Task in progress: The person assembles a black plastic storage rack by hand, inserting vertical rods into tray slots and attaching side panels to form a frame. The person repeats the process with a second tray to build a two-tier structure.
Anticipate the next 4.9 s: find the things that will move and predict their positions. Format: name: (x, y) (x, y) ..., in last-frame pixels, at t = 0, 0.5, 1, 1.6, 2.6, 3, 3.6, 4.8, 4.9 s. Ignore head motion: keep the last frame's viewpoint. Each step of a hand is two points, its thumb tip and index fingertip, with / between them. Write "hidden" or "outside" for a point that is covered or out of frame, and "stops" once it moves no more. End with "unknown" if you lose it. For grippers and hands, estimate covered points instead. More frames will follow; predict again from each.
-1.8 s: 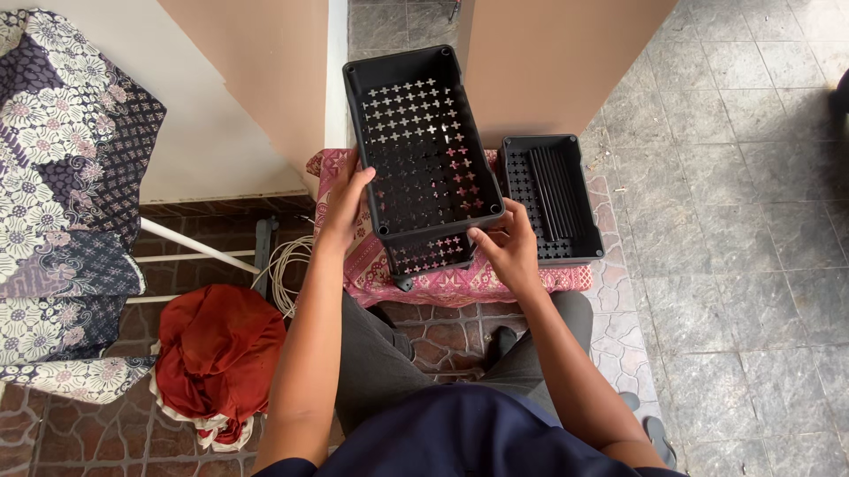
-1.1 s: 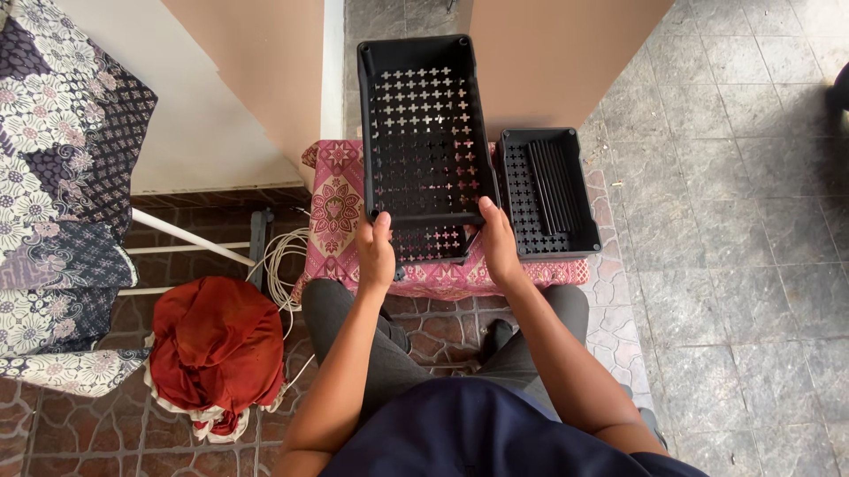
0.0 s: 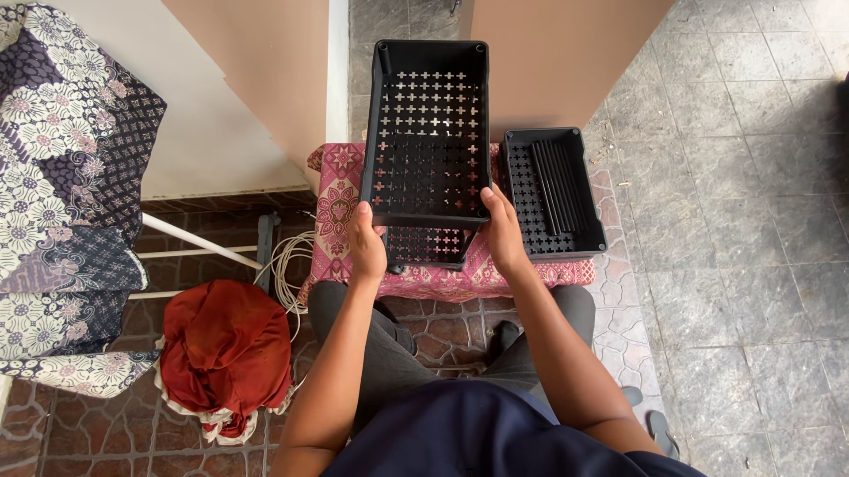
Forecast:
black plastic tiered tray rack: (428, 140) (442, 143) (445, 142) (444, 145) (440, 154) (445, 144) stops
black rod: hidden hidden hidden hidden hidden hidden hidden (570, 264) (546, 269)
left hand: (360, 204)/(379, 218) (385, 212)/(394, 193) (389, 214)/(387, 183) (397, 230)/(402, 214) (402, 248)/(402, 235) (444, 292)/(429, 270) (541, 252)/(549, 237) (542, 281)/(542, 268) (521, 293)/(520, 281)
right hand: (488, 189)/(468, 181) (509, 198)/(497, 173) (512, 199)/(508, 176) (504, 221)/(499, 204) (480, 246)/(482, 230) (502, 271)/(509, 254) (560, 229)/(562, 225) (593, 269)/(597, 258) (547, 278)/(546, 267)

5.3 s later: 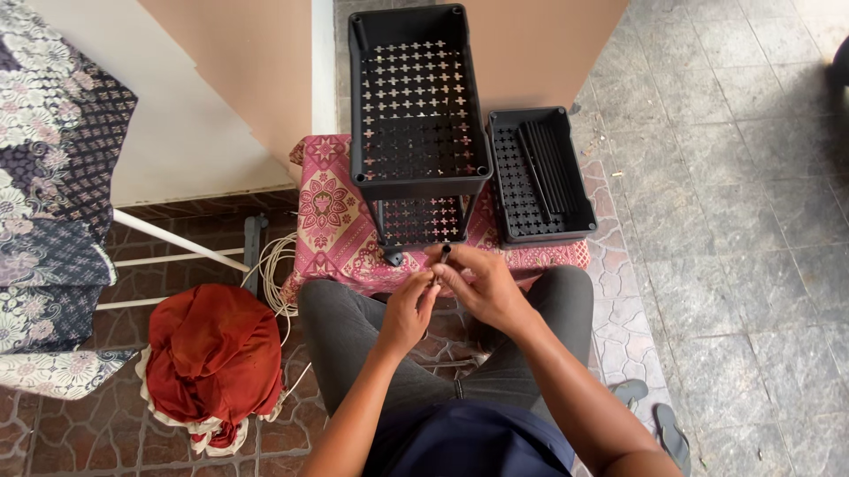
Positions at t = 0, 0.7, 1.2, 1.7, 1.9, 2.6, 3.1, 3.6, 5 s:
black rod: (442, 264) (427, 111) (417, 106) (411, 104) (421, 105) (371, 109) (370, 96) (379, 105) (372, 112)
left hand: (438, 287)/(438, 275) (403, 191)/(358, 138) (404, 190)/(369, 150) (404, 195)/(368, 155) (404, 195)/(368, 155) stops
right hand: (434, 272)/(431, 253) (415, 123)/(410, 81) (403, 111)/(397, 71) (388, 130)/(384, 103) (395, 130)/(392, 107) (355, 143)/(347, 122) (350, 95)/(343, 121) (373, 77)/(378, 136) (372, 95)/(367, 145)

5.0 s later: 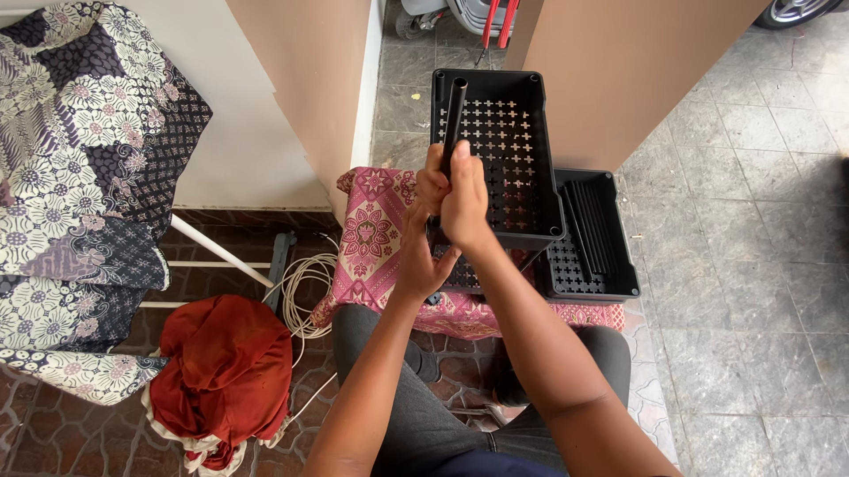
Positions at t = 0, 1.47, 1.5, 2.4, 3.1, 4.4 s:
black plastic tiered tray rack: (492, 162) (493, 171) (492, 171) (492, 168) (519, 149) (519, 149)
black rod: (447, 154) (448, 167) (448, 168) (443, 164) (469, 118) (469, 118)
left hand: (464, 241)/(433, 197) (457, 235)/(431, 193) (455, 235)/(431, 194) (439, 208)/(439, 195) (530, 318)/(529, 298) (585, 267)/(590, 257)
right hand: (467, 145)/(447, 187) (436, 198)/(438, 184) (435, 200)/(438, 185) (442, 240)/(448, 228) (597, 283)/(598, 277) (630, 304)/(648, 298)

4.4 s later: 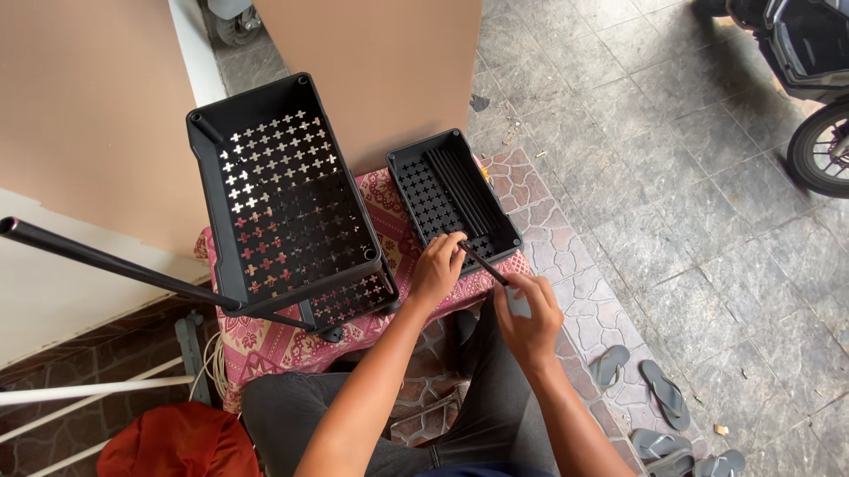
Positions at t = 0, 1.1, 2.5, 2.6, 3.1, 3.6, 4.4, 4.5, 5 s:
black plastic tiered tray rack: (285, 207) (295, 211) (291, 209) (289, 206) (274, 173) (229, 125) (256, 129) (254, 130) (258, 137)
black rod: (486, 265) (452, 248) (357, 182) (357, 180) (357, 164) (312, 107) (239, 47) (214, 28) (234, 52)
left hand: (464, 251)/(464, 239) (383, 261)/(369, 246) (377, 254)/(367, 237) (375, 252)/(365, 235) (367, 235)/(357, 216) (347, 205)/(337, 182) (351, 204)/(354, 193) (352, 205)/(354, 195) (352, 213)/(355, 202)
right hand: (500, 285)/(509, 274) (453, 239)/(448, 234) (352, 151)/(361, 190) (354, 149)/(363, 189) (356, 143)/(364, 180) (303, 78)/(315, 130) outside/(225, 18) outside (232, 17)/(236, 26)

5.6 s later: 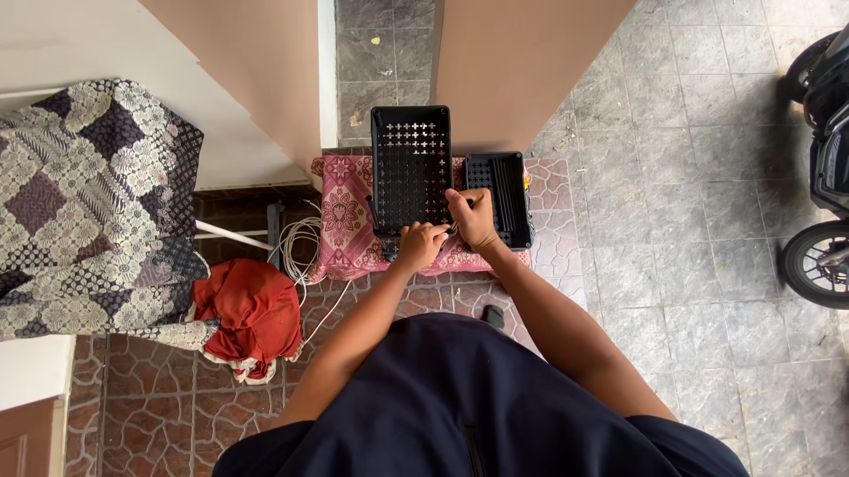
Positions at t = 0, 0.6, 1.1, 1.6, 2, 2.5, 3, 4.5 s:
black rod: (371, 213) (371, 213) (371, 213) (371, 213) (371, 213) (358, 223) (352, 223) (336, 113)
black rod: (455, 212) (455, 211) (458, 218) (460, 222) (460, 224) (447, 223) (441, 224) (332, 214)
left hand: (445, 235)/(447, 227) (444, 236)/(447, 227) (445, 235)/(447, 225) (451, 238)/(446, 229) (440, 255)/(430, 240) (425, 226)/(408, 242) (421, 228)/(419, 234) (340, 229)/(350, 233)
right hand: (450, 190)/(458, 216) (455, 182)/(460, 214) (462, 209)/(465, 201) (462, 216)/(462, 206) (466, 228)/(465, 209) (447, 232)/(442, 207) (456, 222)/(458, 201) (460, 203)/(482, 159)

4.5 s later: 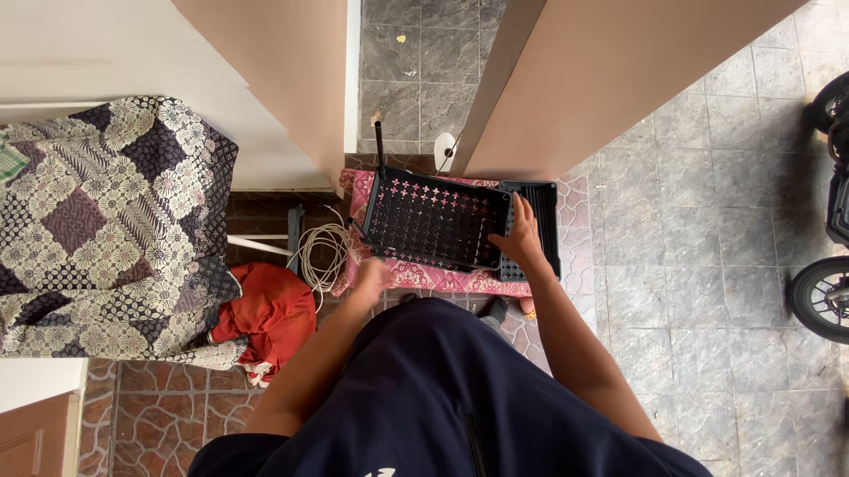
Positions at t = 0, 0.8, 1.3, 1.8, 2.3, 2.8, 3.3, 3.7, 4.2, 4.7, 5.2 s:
black plastic tiered tray rack: (436, 221) (442, 218) (446, 215) (461, 214) (460, 212) (463, 210) (448, 228) stops
black rod: (379, 147) (401, 127) (415, 116) (432, 116) (428, 117) (429, 115) (407, 138) stops
black rod: (367, 245) (486, 125) (499, 124) (515, 121) (512, 120) (513, 120) (485, 141) stops
left hand: (371, 255)/(379, 257) (408, 216)/(403, 196) (412, 240)/(400, 227) (431, 240)/(416, 221) (432, 239)/(414, 226) (439, 244)/(433, 228) (494, 294)/(497, 285) (515, 273)/(513, 267) (518, 251)/(513, 263) (525, 252)/(523, 263) (524, 252)/(521, 256)
right hand: (493, 239)/(519, 198) (484, 266)/(495, 272) (481, 264)/(492, 275) (497, 260)/(507, 273) (497, 259)/(507, 273) (495, 261)/(504, 278) (520, 280)/(525, 289) (528, 261)/(529, 255) (510, 268)/(519, 263) (512, 264)/(519, 269) (517, 269)/(517, 272)

